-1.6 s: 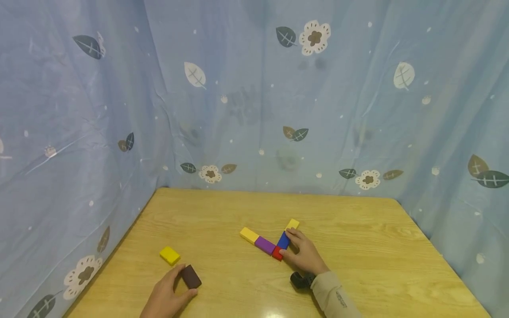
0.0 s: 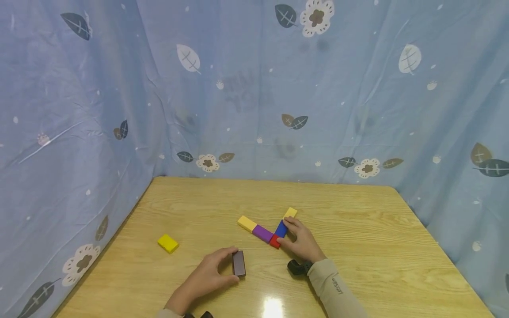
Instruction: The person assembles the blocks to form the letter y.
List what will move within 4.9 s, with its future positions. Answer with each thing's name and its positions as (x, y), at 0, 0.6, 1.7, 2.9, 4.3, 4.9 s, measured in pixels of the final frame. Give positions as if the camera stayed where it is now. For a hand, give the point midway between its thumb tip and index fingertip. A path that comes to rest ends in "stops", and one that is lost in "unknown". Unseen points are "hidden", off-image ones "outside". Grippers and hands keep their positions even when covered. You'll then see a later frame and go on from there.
dark brown block: (239, 263) (270, 260) stops
bright yellow block: (168, 243) (168, 243) (168, 243) (168, 243) (168, 241) (189, 241)
left hand: (240, 264) (271, 261) (269, 255) (177, 237) (166, 244) (189, 242)

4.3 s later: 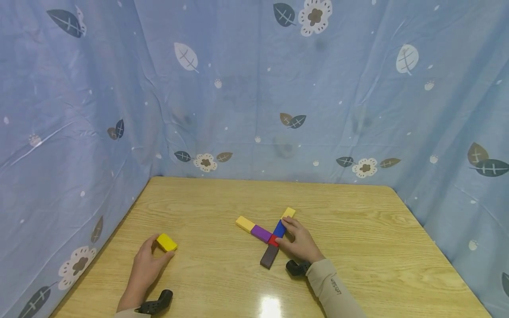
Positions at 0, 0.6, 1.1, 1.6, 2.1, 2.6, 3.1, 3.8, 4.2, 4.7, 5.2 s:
bright yellow block: (166, 242) (187, 242) (227, 260) (252, 272) (257, 275) (261, 277) (262, 277) (262, 277) (261, 277) (259, 277) (257, 275)
left hand: (164, 245) (187, 243) (228, 259) (253, 271) (258, 274) (262, 274) (263, 275) (263, 275) (263, 274) (262, 274) (257, 271)

